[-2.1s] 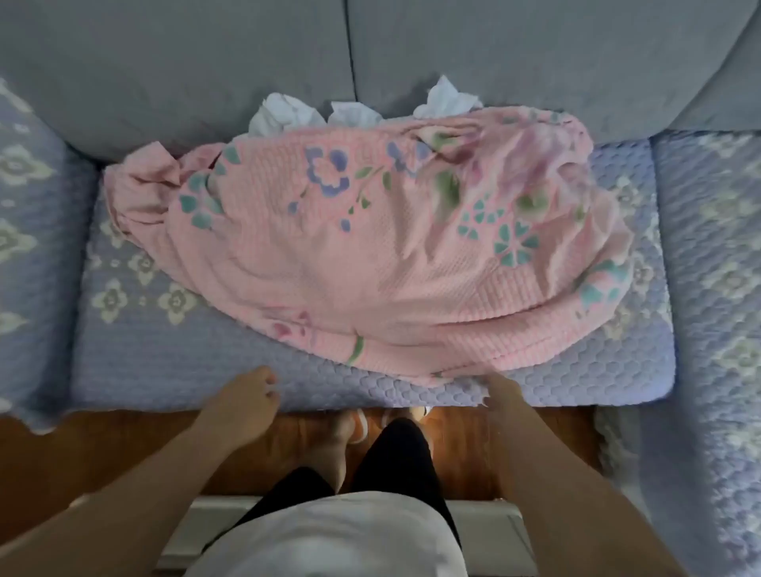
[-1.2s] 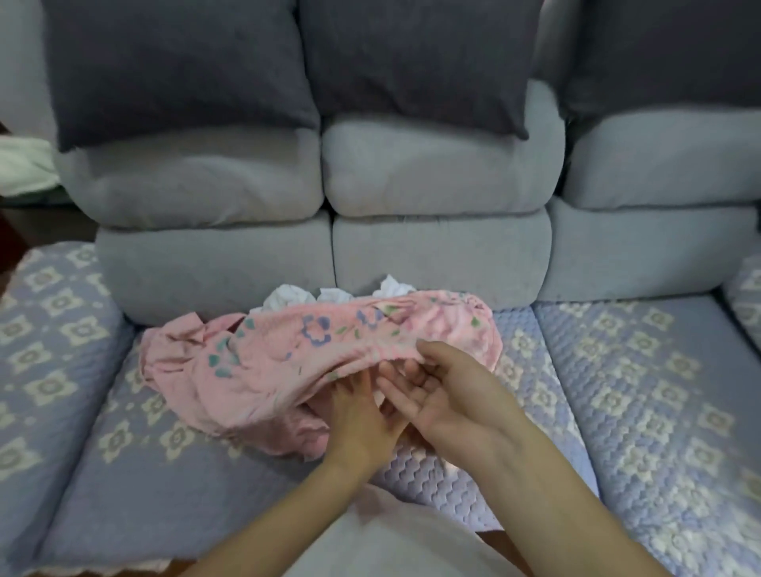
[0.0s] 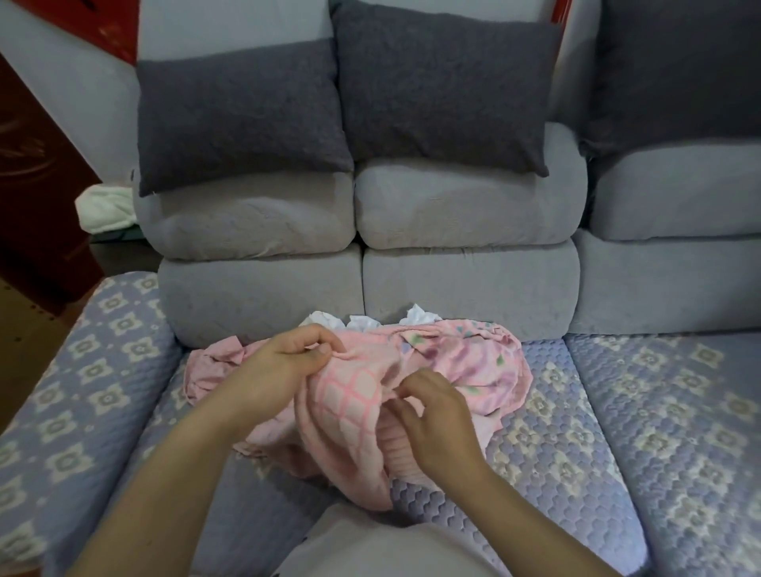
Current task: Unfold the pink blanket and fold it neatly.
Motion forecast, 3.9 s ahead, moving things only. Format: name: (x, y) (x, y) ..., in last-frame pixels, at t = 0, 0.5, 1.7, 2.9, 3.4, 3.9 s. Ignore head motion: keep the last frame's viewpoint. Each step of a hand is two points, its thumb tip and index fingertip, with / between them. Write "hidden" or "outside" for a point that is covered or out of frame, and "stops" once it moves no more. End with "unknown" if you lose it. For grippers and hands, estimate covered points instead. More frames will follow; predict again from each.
pink floral blanket: (357, 399) (380, 392) (374, 406) (347, 273) (346, 202) (335, 68)
left hand: (327, 346)/(344, 358) (389, 353)/(374, 346) (308, 453)/(315, 457) outside outside unknown
right hand: (396, 400)/(394, 402) (445, 305)/(433, 329) (551, 326)/(533, 300) outside unknown

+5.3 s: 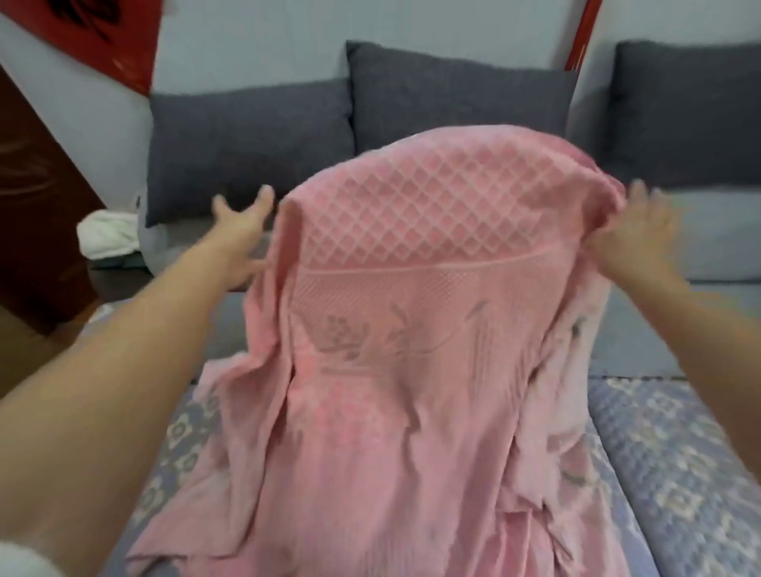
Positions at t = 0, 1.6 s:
pink floral blanket: (416, 393) (239, 433)
left hand: (283, 198)/(220, 193) (129, 532)/(138, 520)
right hand: (604, 238)/(626, 209) (236, 322)/(233, 328)

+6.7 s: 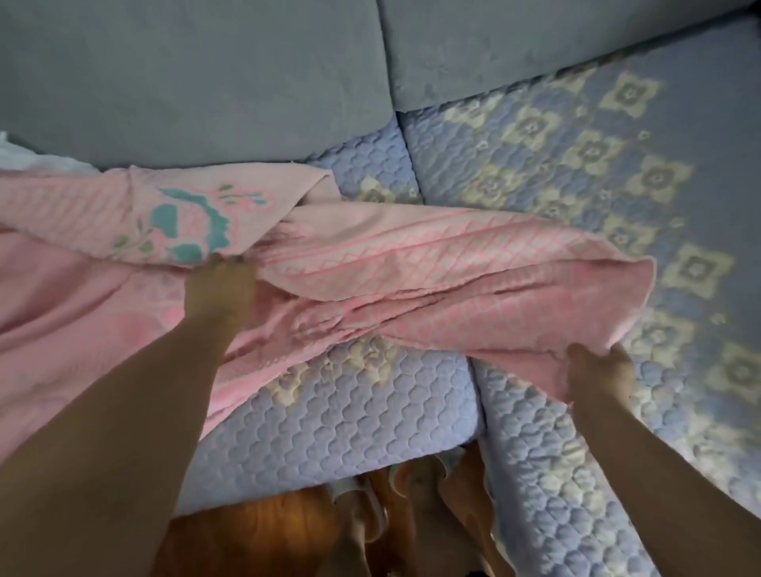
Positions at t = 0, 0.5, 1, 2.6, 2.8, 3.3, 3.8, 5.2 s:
pink floral blanket: (285, 303) (353, 326) (436, 353) (480, 163) (399, 187) (407, 262) (321, 334) hidden

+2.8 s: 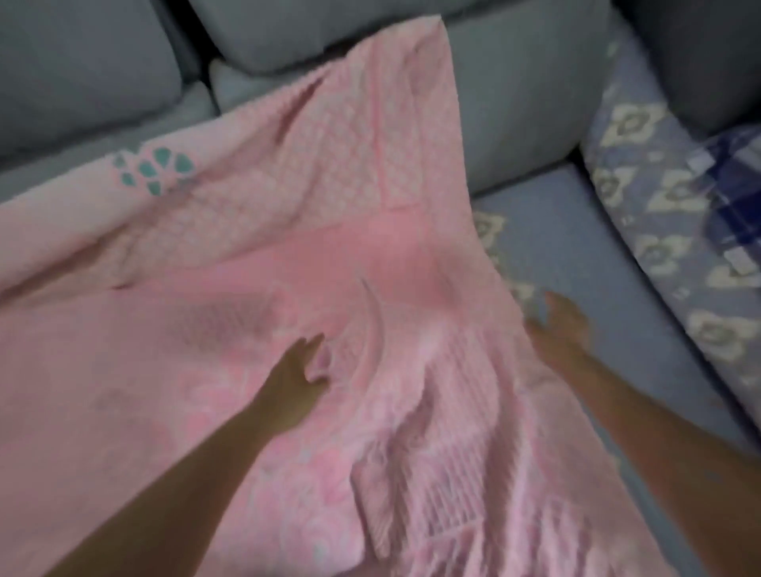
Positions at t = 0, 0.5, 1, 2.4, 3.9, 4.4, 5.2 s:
pink floral blanket: (285, 327) (310, 380) outside hidden outside hidden hidden
left hand: (326, 369)/(313, 331) outside/(374, 550) outside outside outside unknown
right hand: (529, 316)/(550, 301) outside outside unknown

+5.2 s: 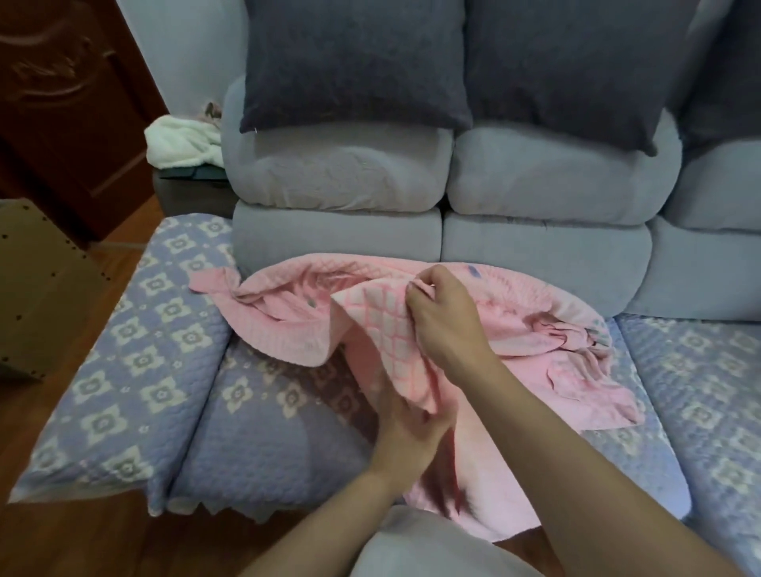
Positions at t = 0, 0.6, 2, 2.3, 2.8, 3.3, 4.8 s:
pink floral blanket: (416, 363) (470, 387) (484, 406) (479, 385) (488, 406) (500, 363) (555, 369)
left hand: (456, 399)/(413, 374) (370, 404)/(357, 375) (378, 482)/(372, 480) (314, 252)/(328, 241) (291, 310)/(304, 314) (477, 384)/(477, 413) (490, 385)/(500, 353)
right hand: (416, 285)/(411, 292) (486, 261)/(482, 271) (510, 317)/(506, 327) (511, 209)/(508, 225) (714, 249)/(692, 257) (488, 372)/(501, 406) (515, 385)/(507, 372)

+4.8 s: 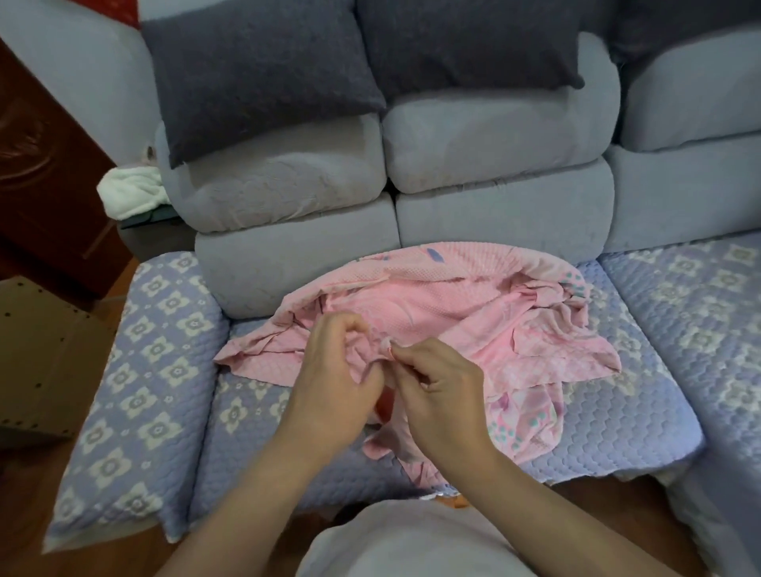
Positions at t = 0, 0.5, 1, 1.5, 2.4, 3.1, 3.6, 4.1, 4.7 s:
pink floral blanket: (434, 333) (370, 348) (338, 262) (336, 269) (331, 266) (363, 272) (359, 269) (334, 282) (350, 282)
left hand: (375, 362)/(375, 330) (415, 236)/(413, 248) outside outside outside outside outside outside outside
right hand: (399, 357)/(387, 346) (420, 280)/(423, 266) (546, 48)/(528, 74) (477, 256)/(485, 250) (485, 303)/(499, 260) (450, 298)/(445, 301) (537, 322)/(520, 309) (395, 321)/(390, 329) (411, 322)/(416, 308)

